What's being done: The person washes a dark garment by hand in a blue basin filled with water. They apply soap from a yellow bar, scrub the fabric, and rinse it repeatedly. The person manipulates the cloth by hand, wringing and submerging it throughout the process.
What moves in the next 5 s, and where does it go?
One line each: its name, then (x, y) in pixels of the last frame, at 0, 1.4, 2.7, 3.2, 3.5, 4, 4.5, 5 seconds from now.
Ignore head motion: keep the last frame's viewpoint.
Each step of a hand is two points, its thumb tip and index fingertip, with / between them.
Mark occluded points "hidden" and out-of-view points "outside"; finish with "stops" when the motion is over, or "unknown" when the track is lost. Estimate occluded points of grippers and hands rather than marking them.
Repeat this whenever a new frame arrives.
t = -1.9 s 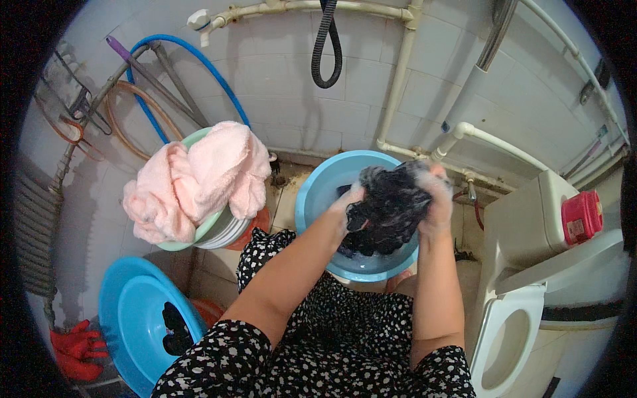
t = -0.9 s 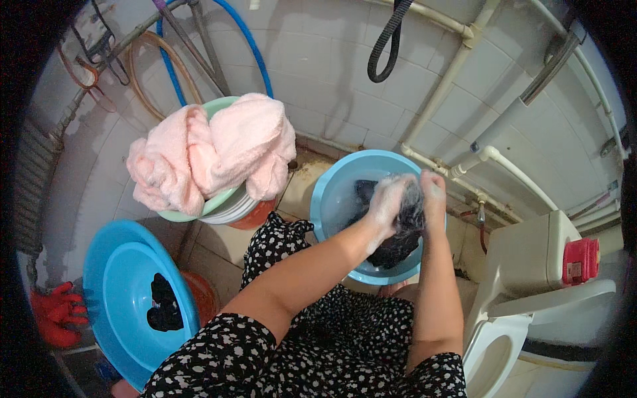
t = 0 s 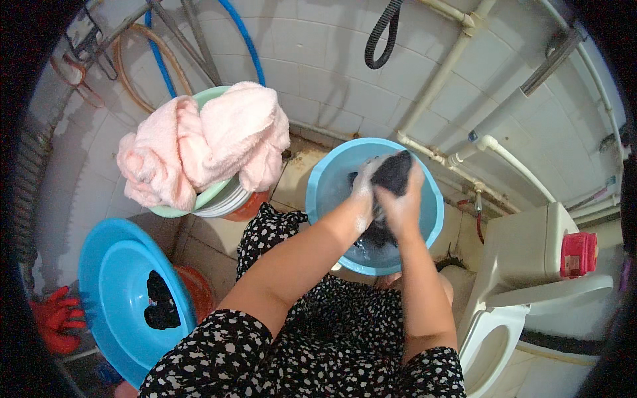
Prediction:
black garment: (384, 194) (392, 192) (390, 185) (398, 214) (391, 190) (394, 215) (380, 170) (401, 194)
left hand: (382, 159)/(397, 161) (366, 128)/(379, 141) (384, 158)/(389, 168) (420, 170)/(427, 173) (380, 156)/(392, 157) (409, 203)/(414, 157) (390, 142)/(400, 111) (388, 153)/(396, 146)
right hand: (377, 188)/(408, 154) (417, 177)/(422, 169) (367, 202)/(370, 188) (431, 168)/(437, 161) (363, 196)/(374, 186) (412, 171)/(417, 172) (355, 234)/(354, 204) (445, 194)/(462, 162)

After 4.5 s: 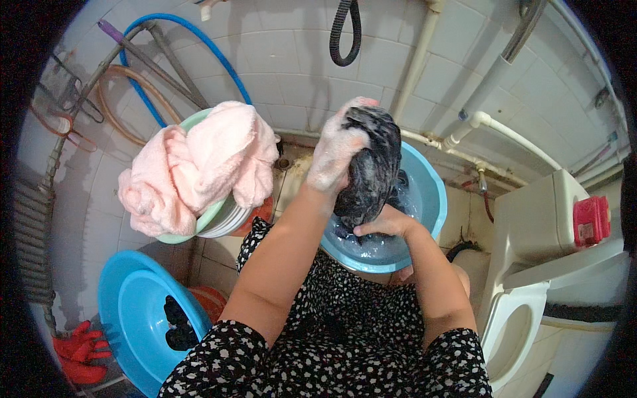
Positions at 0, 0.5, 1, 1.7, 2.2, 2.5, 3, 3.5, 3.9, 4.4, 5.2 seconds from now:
black garment: (368, 167) (395, 187) (387, 210) (374, 211) (369, 213) (365, 208) (362, 221) (390, 200) (390, 178) (373, 204) (393, 194)
left hand: (370, 138)/(376, 105) (375, 148)/(383, 140) (388, 163)/(400, 162) (394, 167)/(402, 167) (374, 201)/(371, 176) (373, 217)/(373, 189) (363, 202)/(353, 188) (404, 184)/(403, 150) (387, 134)/(388, 112) (349, 199)/(357, 167) (374, 185)/(359, 173)
right hand: (356, 234)/(351, 204) (440, 180)/(453, 144) (400, 165)/(409, 153) (399, 158)/(401, 161) (373, 226)/(393, 184) (377, 221)/(382, 194) (384, 214)/(384, 200) (409, 185)/(403, 149) (409, 179)/(422, 153) (387, 204)/(394, 183) (433, 154)/(420, 154)

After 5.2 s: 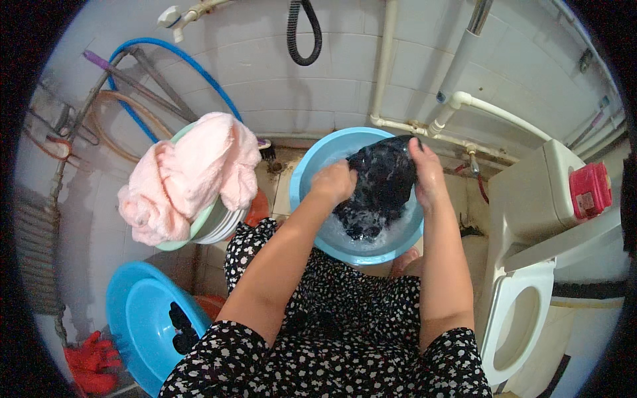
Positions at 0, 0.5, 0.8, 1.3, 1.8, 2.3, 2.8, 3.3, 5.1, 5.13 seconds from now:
black garment: (378, 185) (379, 172) (385, 157) (363, 189) (360, 206) (370, 188) (366, 185) (363, 178) (372, 171) (372, 168)
left hand: (359, 178)/(344, 168) (340, 118)/(357, 126) (311, 91)/(321, 97) (340, 171)/(345, 149) (351, 210)/(348, 197) (348, 157)/(352, 150) (334, 157)/(345, 148) (347, 232)/(354, 204) (351, 188)/(337, 164) (355, 191)/(339, 166)
right hand: (411, 139)/(400, 142) (439, 127)/(427, 137) (505, 133)/(490, 125) (386, 186)/(389, 149) (376, 213)/(373, 191) (400, 173)/(402, 161) (404, 174)/(405, 147) (378, 198)/(378, 191) (396, 149)/(394, 143) (397, 148)/(396, 141)

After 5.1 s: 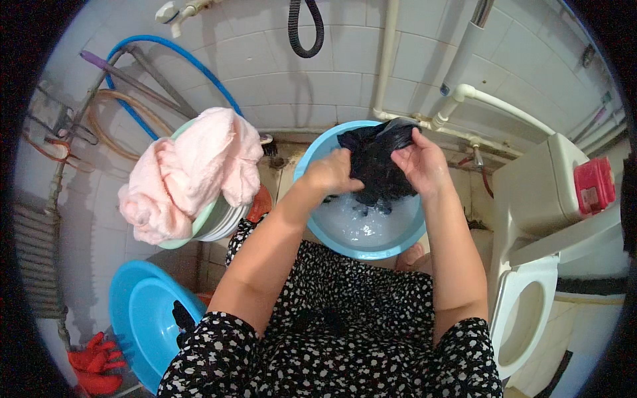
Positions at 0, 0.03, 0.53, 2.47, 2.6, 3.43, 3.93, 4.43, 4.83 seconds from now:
black garment: (378, 164) (378, 162) (385, 164) (390, 177) (386, 176) (374, 183) (363, 185) (390, 179) (374, 179)
left hand: (357, 182)/(343, 157) (361, 185)/(345, 160) (355, 127)/(357, 123) (360, 174)/(368, 156) (355, 153)/(365, 144) (369, 208)/(375, 183) (392, 244)/(395, 232) (362, 177)/(347, 157) (341, 139)/(346, 132)
right hand: (402, 143)/(400, 136) (403, 141)/(402, 134) (420, 140)/(430, 126) (450, 133)/(440, 122) (459, 130)/(451, 120) (390, 193)/(400, 175) (391, 188)/(392, 171) (450, 145)/(438, 130) (445, 166)/(442, 143)

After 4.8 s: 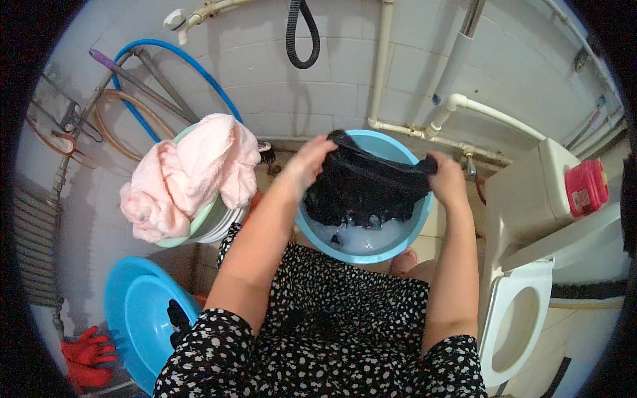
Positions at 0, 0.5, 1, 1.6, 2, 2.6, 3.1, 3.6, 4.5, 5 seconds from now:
black garment: (366, 185) (360, 190) (363, 202) (362, 187) (375, 156) (361, 103) (378, 109) (362, 172) (369, 210) (369, 179)
left hand: (336, 146)/(341, 140) (342, 199)/(347, 176) (345, 204)/(345, 192) (325, 157)/(320, 150) (382, 96)/(375, 73) outside unknown
right hand: (436, 172)/(433, 151) (382, 196)/(374, 173) (370, 211)/(368, 200) (409, 173)/(405, 164) (434, 70)/(428, 65) (372, 186)/(380, 158) (488, 36)/(474, 20) (391, 166)/(389, 150) (371, 212)/(372, 204) (441, 115)/(433, 109)

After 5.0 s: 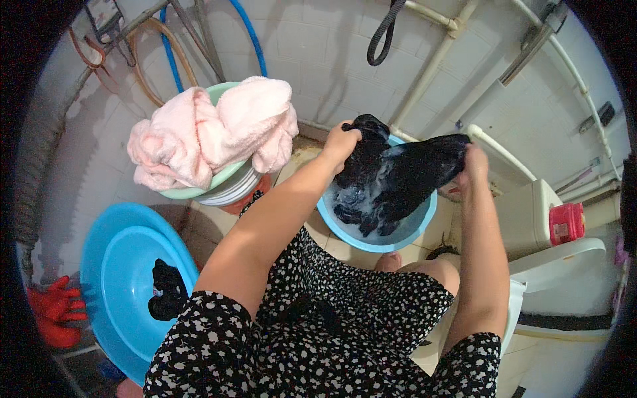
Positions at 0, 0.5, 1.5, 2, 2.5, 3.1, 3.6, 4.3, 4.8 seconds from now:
black garment: (390, 179) (403, 171) (380, 186) (410, 177) (393, 178) (398, 189) (386, 186) (380, 173) (379, 174)
left hand: (358, 135)/(360, 129) (364, 148)/(360, 138) (349, 170)/(353, 160) (367, 151)/(357, 139) (378, 133)/(365, 124) (378, 163)/(385, 144) (385, 154)/(384, 151) (366, 126)/(375, 132) (364, 128)/(373, 134)
right hand: (462, 141)/(457, 134) (454, 129)/(453, 113) (371, 197)/(376, 189) (454, 161)/(453, 150) (436, 172)/(440, 160) (430, 169)/(418, 167) (419, 179)/(416, 171) (416, 174)/(411, 168) (415, 170)/(408, 160)

